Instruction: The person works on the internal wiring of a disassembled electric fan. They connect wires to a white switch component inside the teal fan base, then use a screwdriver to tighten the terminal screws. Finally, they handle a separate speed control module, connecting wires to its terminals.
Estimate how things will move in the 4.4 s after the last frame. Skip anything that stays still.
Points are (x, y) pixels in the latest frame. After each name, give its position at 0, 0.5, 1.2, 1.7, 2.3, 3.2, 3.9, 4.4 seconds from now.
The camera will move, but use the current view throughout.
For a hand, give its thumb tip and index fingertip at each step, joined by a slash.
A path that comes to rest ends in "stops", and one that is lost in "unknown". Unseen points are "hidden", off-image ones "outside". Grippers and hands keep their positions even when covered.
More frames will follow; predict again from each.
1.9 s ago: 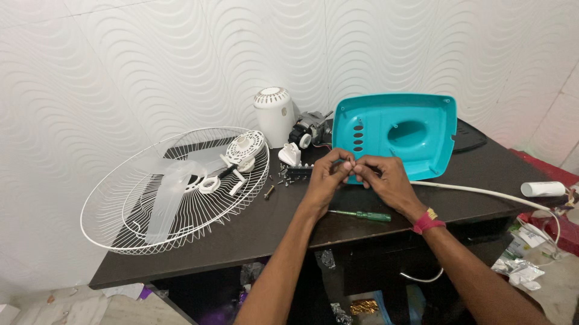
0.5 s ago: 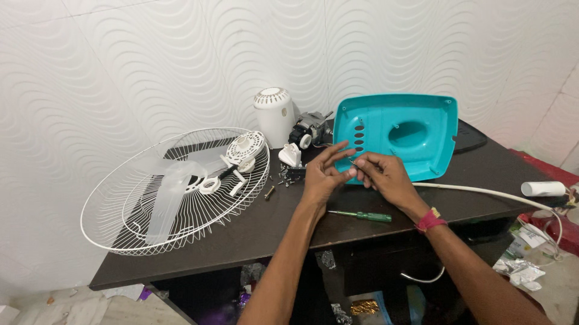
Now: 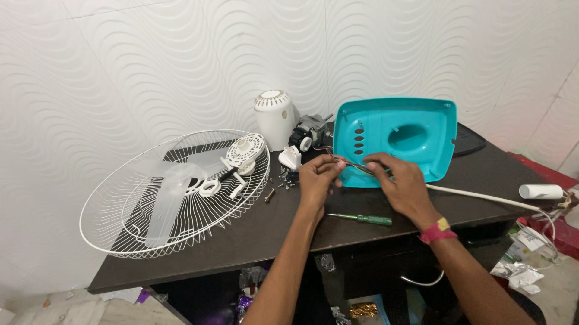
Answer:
teal plastic fan base: (394, 142) (394, 142) (394, 142) (394, 142) (399, 143) (397, 143) (377, 126) (380, 130)
white-sleeved wire bundle: (452, 191) (432, 192) (433, 197) (444, 178) (486, 188) (473, 187) (435, 144) (413, 127)
white cylindrical capacitor: (541, 191) (541, 191) (541, 191) (541, 191) (562, 202) hidden (466, 250) (463, 241)
left hand: (343, 164)/(343, 163) (328, 153)/(329, 154) (329, 152)/(326, 151) (336, 153)/(322, 140) (344, 163)/(331, 148) (339, 159)/(340, 153) (329, 157)/(338, 155) (329, 158)/(337, 155)
right hand: (370, 165)/(367, 160) (421, 198)/(424, 177) (422, 192)/(420, 184) (445, 182)/(450, 174) (493, 199)/(497, 195) (480, 198)/(487, 195) (427, 144)/(438, 128) (417, 125)/(416, 123)

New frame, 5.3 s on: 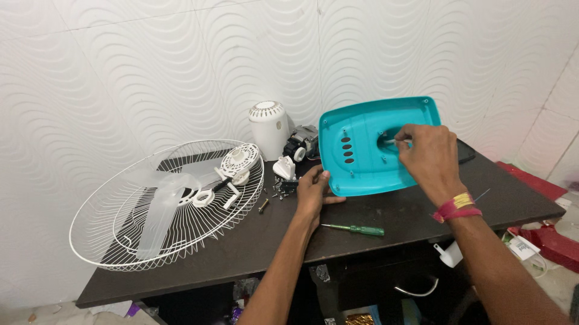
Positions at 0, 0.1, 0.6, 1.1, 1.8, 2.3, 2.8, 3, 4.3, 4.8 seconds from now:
teal plastic fan base: (380, 146) (380, 146) (384, 147) (391, 155) stops
white-sleeved wire bundle: (394, 142) (393, 139) (396, 141) (396, 148) (395, 153) (394, 153) (395, 152) (394, 154) (410, 170) (399, 151)
white cylindrical capacitor: (451, 255) (449, 254) (448, 257) (447, 256) (446, 256) (446, 256) (446, 256) (446, 256) (460, 248) (425, 195)
left hand: (326, 171)/(331, 166) (326, 170)/(331, 165) (329, 171)/(335, 166) (333, 172)/(336, 166) (423, 238)/(421, 228) (442, 233)/(429, 204) (432, 225)/(425, 210) (431, 222)/(424, 208) (422, 215)/(417, 170) (404, 196)/(378, 159)
right hand: (402, 142)/(400, 137) (401, 140)/(400, 136) (398, 141)/(393, 135) (398, 151)/(395, 144) (398, 163)/(400, 154) (397, 165)/(397, 153) (399, 156)/(392, 149) (396, 157)/(393, 147) (454, 205)/(463, 207) (418, 167)/(428, 166)

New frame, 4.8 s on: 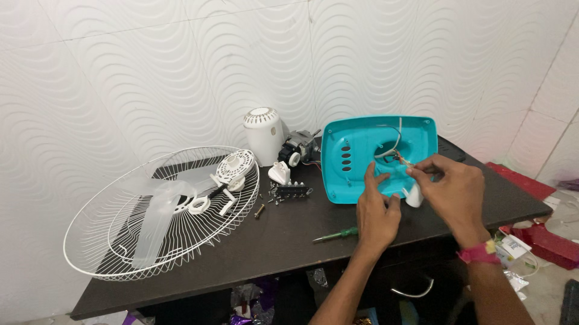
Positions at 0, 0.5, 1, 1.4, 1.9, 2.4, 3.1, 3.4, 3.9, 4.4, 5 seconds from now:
teal plastic fan base: (379, 159) (379, 159) (379, 159) (382, 160) (403, 163) (407, 164) (393, 162) (394, 164) (396, 164) stops
white-sleeved wire bundle: (390, 153) (384, 155) (387, 163) (395, 166) (412, 162) (413, 162) (400, 162) (396, 167) (401, 173) stops
white cylindrical capacitor: (415, 195) (397, 197) (407, 191) (403, 205) (411, 207) (411, 209) (412, 201) (409, 204) (417, 202) (419, 202) (420, 207)
left hand: (396, 197)/(370, 162) (390, 188)/(374, 167) (360, 178)/(348, 160) (333, 178)/(326, 161) (350, 188)/(351, 169) (357, 192)/(357, 171) (344, 192)/(339, 165) (345, 192)/(337, 158) (349, 190)/(333, 165) (354, 188)/(339, 169) (358, 182)/(344, 161)
right hand: (409, 168)/(418, 167) (398, 171)/(402, 166) (399, 181)/(388, 160) (397, 167)/(400, 164) (414, 164)/(415, 160) (416, 169)/(424, 155) (408, 167)/(410, 155) (401, 168)/(407, 162) (435, 165)/(430, 161) (440, 167)/(434, 166) (410, 214)/(411, 194)

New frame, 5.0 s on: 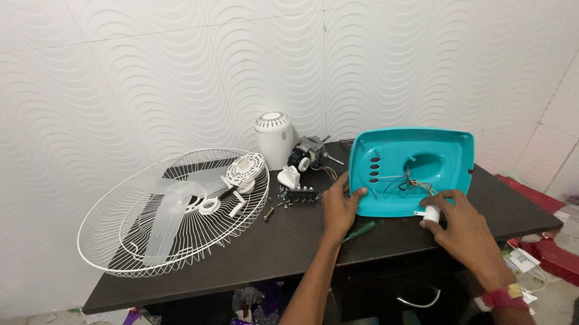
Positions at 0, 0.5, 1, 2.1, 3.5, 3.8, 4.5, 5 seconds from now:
teal plastic fan base: (411, 172) (410, 172) (410, 173) (420, 165) (389, 164) (385, 167) stops
white-sleeved wire bundle: (411, 181) (421, 161) (419, 161) (426, 165) (394, 90) stops
white cylindrical capacitor: (431, 216) (428, 183) (422, 173) (423, 172) hidden hidden hidden hidden
left hand: (368, 189)/(355, 168) (367, 188)/(353, 172) (366, 186)/(352, 172) (378, 198)/(367, 162) (366, 198)/(388, 184) (357, 206)/(378, 189) (340, 190)/(327, 166) (343, 194)/(330, 179)
right hand: (420, 223)/(421, 202) (421, 195)/(430, 172) (415, 185)/(424, 164) (419, 181)/(429, 161) (401, 202)/(401, 183) (437, 221)/(425, 208) (412, 204)/(438, 162) (417, 199)/(433, 165)

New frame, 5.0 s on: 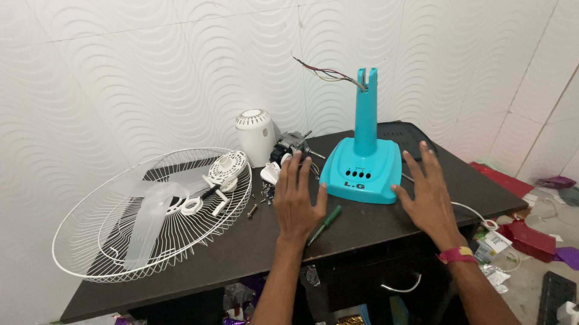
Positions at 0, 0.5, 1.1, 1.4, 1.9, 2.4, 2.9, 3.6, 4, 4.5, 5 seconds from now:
teal plastic fan base: (364, 159) (364, 159) (362, 157) (360, 157) (364, 157) (371, 155) (359, 156) (352, 137) (354, 142) stops
left hand: (320, 185)/(307, 170) (333, 195)/(323, 179) (393, 219)/(373, 163) (389, 211)/(368, 169) (384, 199)/(353, 163) (378, 205)/(364, 172) (374, 206)/(354, 167) (332, 172)/(330, 163) (324, 158)/(320, 158) (324, 154)/(322, 156) (313, 150)/(317, 159)
right hand: (392, 186)/(405, 152) (394, 188)/(396, 172) (385, 191)/(387, 167) (386, 190)/(386, 168) (395, 185)/(406, 168) (390, 181)/(413, 165) (380, 200)/(396, 164) (390, 196)/(403, 166) (394, 193)/(405, 173) (398, 193)/(405, 177) (391, 193)/(404, 168)

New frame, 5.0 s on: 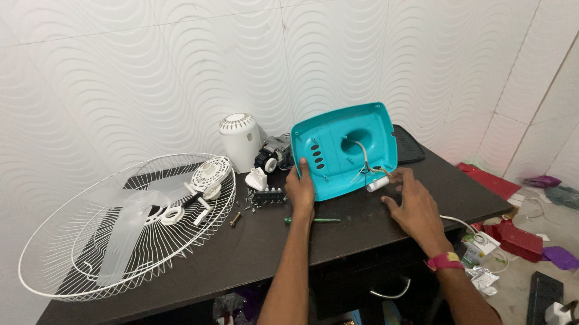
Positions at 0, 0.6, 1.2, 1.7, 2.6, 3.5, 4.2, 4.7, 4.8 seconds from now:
teal plastic fan base: (345, 150) (342, 149) (348, 151) (354, 156) stops
white-sleeved wire bundle: (364, 151) (364, 151) (364, 151) (364, 148) (358, 159) (355, 148) (351, 146) (347, 163) (346, 164)
white cylindrical capacitor: (378, 184) (371, 184) (370, 192) (373, 165) (357, 175) (359, 158) (353, 149) stops
left hand: (303, 156)/(308, 165) (309, 171)/(282, 153) (306, 173)/(295, 149) (305, 176)/(297, 151) (306, 173)/(293, 152) (362, 169)/(353, 146) (361, 165)/(355, 152) (333, 158)/(303, 143) (333, 160)/(298, 145)
right hand: (382, 199)/(395, 174) (383, 198)/(380, 174) (376, 202)/(372, 184) (383, 173)/(380, 158) (373, 185)/(369, 169) (369, 173)/(367, 151) (369, 162)/(369, 147) stops

